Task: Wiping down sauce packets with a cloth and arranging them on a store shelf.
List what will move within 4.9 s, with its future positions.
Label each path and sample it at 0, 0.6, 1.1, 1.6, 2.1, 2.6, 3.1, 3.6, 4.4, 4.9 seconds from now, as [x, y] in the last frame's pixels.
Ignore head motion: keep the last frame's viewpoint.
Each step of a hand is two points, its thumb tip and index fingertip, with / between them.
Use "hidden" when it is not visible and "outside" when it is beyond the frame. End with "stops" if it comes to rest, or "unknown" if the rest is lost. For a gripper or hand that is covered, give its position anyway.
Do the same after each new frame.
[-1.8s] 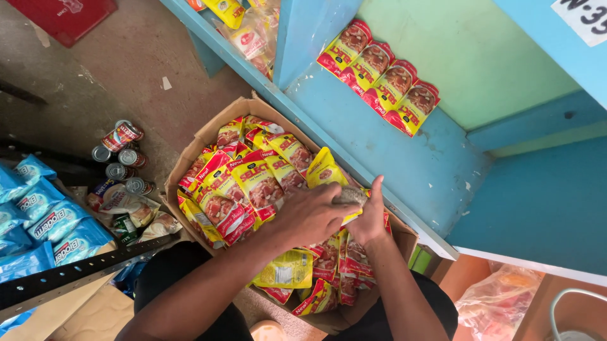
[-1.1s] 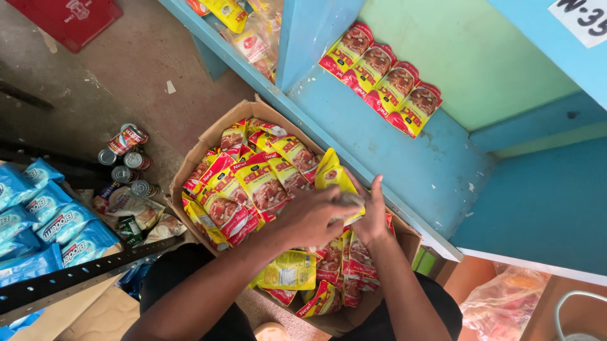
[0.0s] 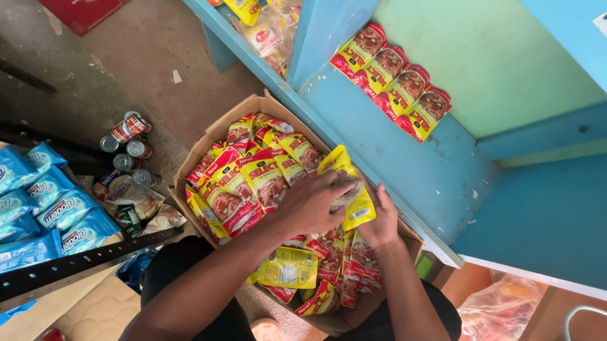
yellow and red soy sauce packet: [349, 189] [347, 192] [349, 203] [337, 222] [339, 214] [334, 213] [334, 215] [335, 220] [339, 211] [358, 198]
grey-brown cloth: [345, 191] [331, 173] [321, 175] [332, 190] [347, 191] [320, 159] [325, 165] [325, 179] [324, 186] [340, 190]
left hand: [339, 207]/[351, 177] [332, 185]/[339, 161] [332, 175]/[336, 143] [337, 193]/[346, 167] [338, 196]/[352, 171] [320, 169]/[326, 150] [327, 178]/[333, 163] [327, 190]/[343, 176] [330, 190]/[342, 174] [338, 176]/[333, 158]
right hand: [384, 184]/[353, 171] [377, 183]/[348, 171] [399, 191]/[347, 182] [332, 226]/[326, 211] [337, 207]/[339, 188] [329, 213]/[328, 191] [328, 213]/[328, 189] [326, 215]/[326, 190] [330, 212]/[333, 185] [354, 199]/[357, 177]

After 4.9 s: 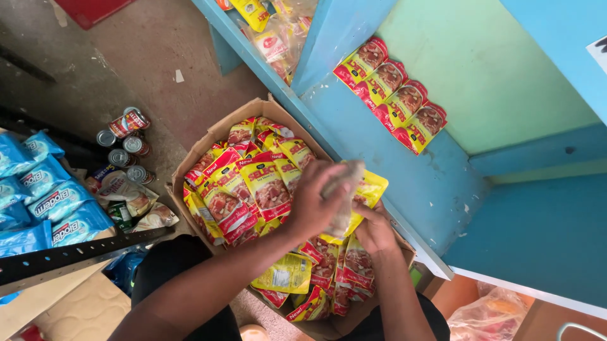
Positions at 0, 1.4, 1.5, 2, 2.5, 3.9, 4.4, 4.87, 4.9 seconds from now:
yellow and red soy sauce packet: [358, 204] [369, 201] [379, 198] [359, 208] [386, 197] [336, 221] [341, 212] [335, 221] [337, 217]
grey-brown cloth: [342, 194] [343, 205] [340, 212] [338, 206] [312, 226] [341, 190] [321, 173] [347, 200] [345, 202]
left hand: [341, 181]/[337, 162] [353, 203]/[361, 182] [353, 211]/[361, 191] [350, 205]/[358, 186] [336, 221]/[340, 210] [338, 199]/[348, 191] [324, 184]/[332, 177] [345, 213]/[351, 207] [345, 216]/[350, 211]
right hand: [353, 205]/[356, 183] [380, 192]/[369, 179] [388, 190]/[377, 179] [373, 195]/[362, 183] [401, 189]/[393, 177] [362, 190]/[335, 186] [374, 188]/[345, 183] [376, 189]/[334, 186] [379, 189]/[334, 187]

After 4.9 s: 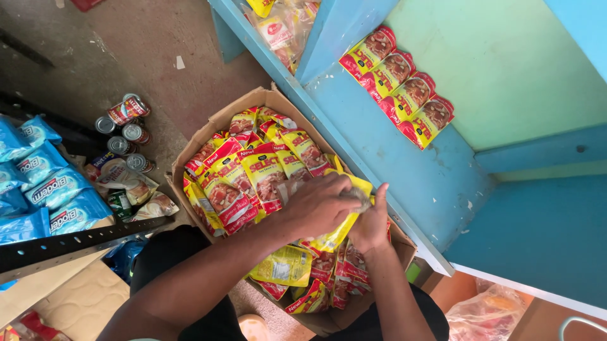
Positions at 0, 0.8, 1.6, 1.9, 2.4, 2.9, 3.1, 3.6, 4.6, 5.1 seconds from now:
yellow and red soy sauce packet: [341, 213] [397, 194] [399, 189] [396, 188] [398, 189] [402, 189] [401, 189] [401, 189] [403, 186] [386, 190]
grey-brown cloth: [351, 198] [333, 195] [290, 235] [292, 242] [324, 226] [296, 185] [298, 187] [307, 180] [337, 183] [342, 199]
left hand: [350, 212]/[356, 208] [337, 164]/[345, 161] [311, 233]/[311, 197] [303, 235]/[321, 212] [324, 214]/[323, 201] [294, 159]/[293, 129] [292, 167]/[300, 142] [301, 174]/[306, 159] [337, 188]/[349, 162] [350, 175]/[350, 172]
right hand: [385, 185]/[340, 182] [431, 191]/[413, 172] [434, 193]/[423, 171] [431, 191]/[419, 169] [431, 191]/[419, 171] [435, 194]/[424, 172] [435, 194]/[424, 171] [433, 192]/[423, 170] [432, 194]/[417, 174] [410, 189]/[398, 169]

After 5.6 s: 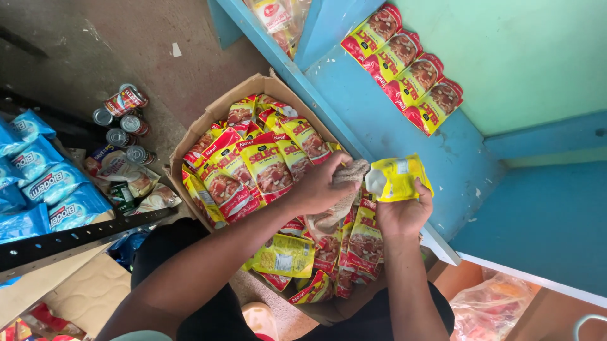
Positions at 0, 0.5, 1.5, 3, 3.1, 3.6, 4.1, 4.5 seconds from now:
grey-brown cloth: [338, 196] [336, 198] [341, 211] [345, 216] [342, 227] [343, 214] [343, 205] [344, 190]
left hand: [361, 186]/[354, 170] [357, 182]/[350, 176] [363, 203]/[362, 193] [360, 217]/[364, 208] [360, 217]/[363, 207] [361, 191]/[373, 183] [361, 186]/[359, 178] [354, 187]/[352, 177]
right hand: [417, 181]/[411, 158] [408, 183]/[407, 160] [401, 184]/[405, 162] [393, 187]/[390, 167] [391, 187]/[388, 168] [424, 189]/[412, 163] [422, 191]/[411, 171] [387, 186]/[391, 169]

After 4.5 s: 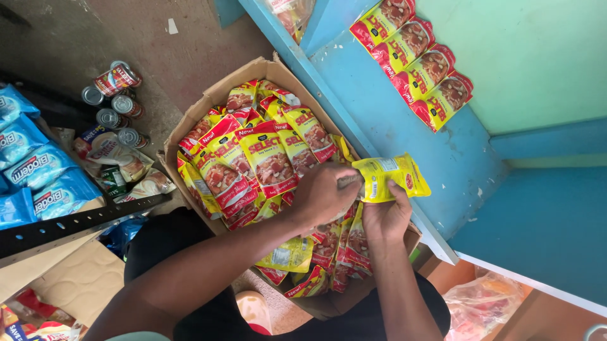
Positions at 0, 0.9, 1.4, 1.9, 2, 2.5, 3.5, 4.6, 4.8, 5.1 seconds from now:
yellow and red soy sauce packet: [391, 178] [404, 171] [373, 177] [367, 183] [382, 176] [397, 177] [371, 185] [359, 186] [357, 189] [395, 192]
grey-brown cloth: [347, 186] [337, 183] [354, 174] [351, 165] [359, 184] [329, 188] [339, 228] [331, 215] [332, 206] [321, 167]
left hand: [359, 183]/[356, 172] [348, 164]/[350, 156] [355, 174]/[359, 161] [356, 168]/[356, 153] [361, 188]/[364, 175] [343, 147]/[346, 145] [360, 184]/[360, 190] [353, 169]/[355, 174] [352, 157]/[353, 162] [334, 118]/[338, 118]
right hand: [392, 183]/[396, 165] [407, 177]/[411, 160] [382, 174]/[374, 162] [365, 181]/[367, 165] [378, 177]/[380, 162] [410, 174]/[401, 162] [380, 170]/[373, 154] [369, 171]/[351, 166] [364, 176]/[344, 172] [437, 177]/[372, 153]

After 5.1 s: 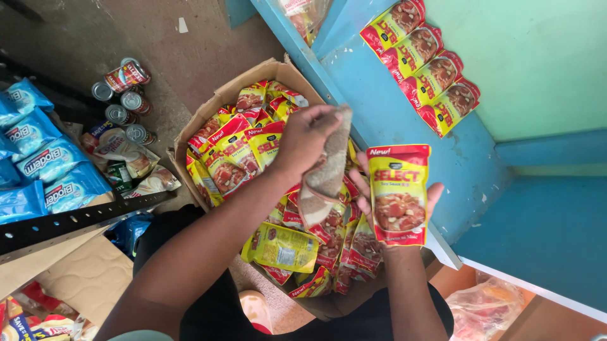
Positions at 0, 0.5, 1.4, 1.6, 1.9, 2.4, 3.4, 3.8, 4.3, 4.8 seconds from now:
yellow and red soy sauce packet: [399, 195] [377, 195] [366, 195] [362, 197] [359, 197] [372, 196] [393, 191] [403, 189] [407, 186] [414, 190]
grey-brown cloth: [326, 168] [346, 158] [360, 173] [358, 180] [355, 178] [335, 187] [362, 198] [355, 226] [357, 215] [375, 213]
left hand: [341, 119]/[344, 120] [361, 147]/[361, 135] [361, 185]/[362, 178] [356, 189]/[359, 183] [352, 188]/[356, 179] [357, 169]/[366, 156] [366, 206]/[371, 192] [373, 224]/[382, 211] [373, 216]/[378, 205] [375, 226]/[380, 216]
right hand: [442, 181]/[378, 155] [429, 185]/[369, 159] [408, 178]/[359, 164] [400, 177]/[355, 168] [395, 177]/[353, 173] [395, 192]/[368, 168] [424, 191]/[399, 158] [435, 192]/[408, 152] [436, 188]/[414, 153] [439, 193]/[424, 161]

